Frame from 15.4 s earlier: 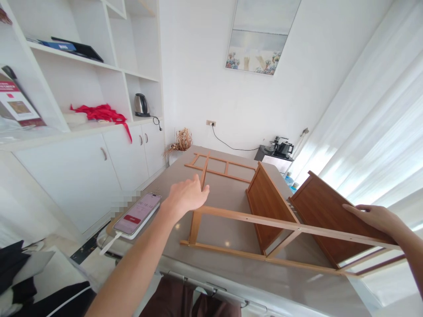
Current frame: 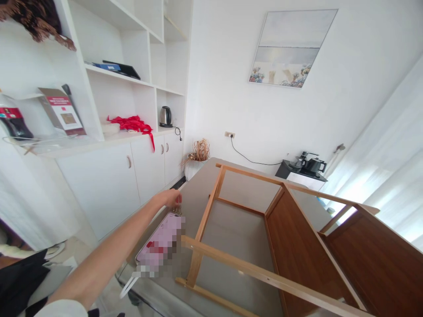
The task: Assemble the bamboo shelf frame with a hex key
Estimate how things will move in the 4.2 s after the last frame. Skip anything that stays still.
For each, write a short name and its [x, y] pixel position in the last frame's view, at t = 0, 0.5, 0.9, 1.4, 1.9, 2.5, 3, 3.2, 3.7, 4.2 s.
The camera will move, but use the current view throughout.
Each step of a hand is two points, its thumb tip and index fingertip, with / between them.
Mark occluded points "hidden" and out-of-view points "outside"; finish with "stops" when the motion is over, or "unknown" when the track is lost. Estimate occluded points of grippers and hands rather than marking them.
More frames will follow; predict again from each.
ladder-like bamboo side frame: hidden [327, 316] outside outside outside outside outside outside outside outside
left hand: [180, 206]/[180, 201] [185, 190]/[184, 188] unknown

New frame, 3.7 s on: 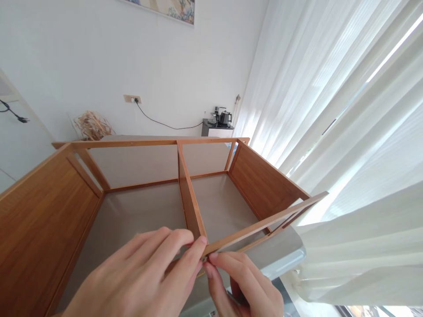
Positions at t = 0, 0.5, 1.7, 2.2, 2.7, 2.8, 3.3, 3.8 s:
ladder-like bamboo side frame: [206, 255] [207, 255] [218, 259] [208, 274] [208, 275] [209, 273] [211, 272] [211, 271]
metal hex key: hidden hidden [238, 299] [243, 278] [239, 278] [225, 275] [216, 277] [216, 274]
left hand: [183, 258]/[203, 244] [191, 253]/[209, 248] [194, 260]/[206, 268] [202, 263]/[205, 277] [196, 264]/[210, 273] [196, 263]/[209, 272] [194, 265]/[206, 274] [194, 268]/[210, 268]
right hand: [213, 263]/[210, 263] [211, 263]/[210, 265] [213, 263]/[213, 267] [222, 269]/[220, 262] [231, 287]/[229, 289] [227, 285]/[224, 290] [221, 280]/[213, 288] [220, 280]/[213, 282]

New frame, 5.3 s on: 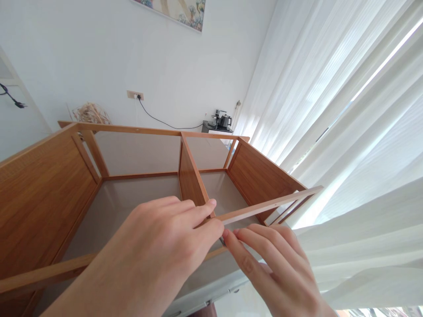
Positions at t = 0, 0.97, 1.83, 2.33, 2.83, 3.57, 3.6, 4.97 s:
left hand: [198, 239]/[217, 246] [203, 230]/[218, 241] [204, 238]/[211, 246] [197, 230]/[213, 243] [207, 247]/[219, 240] [224, 268]/[211, 251] [218, 259]/[211, 251] [202, 238]/[212, 248]
right hand: [250, 256]/[226, 240] [238, 250]/[225, 245] [236, 250]/[225, 244] [254, 255]/[230, 238] [253, 254]/[231, 239] [227, 250]/[222, 253] [227, 251]/[222, 254] [224, 253]/[223, 253]

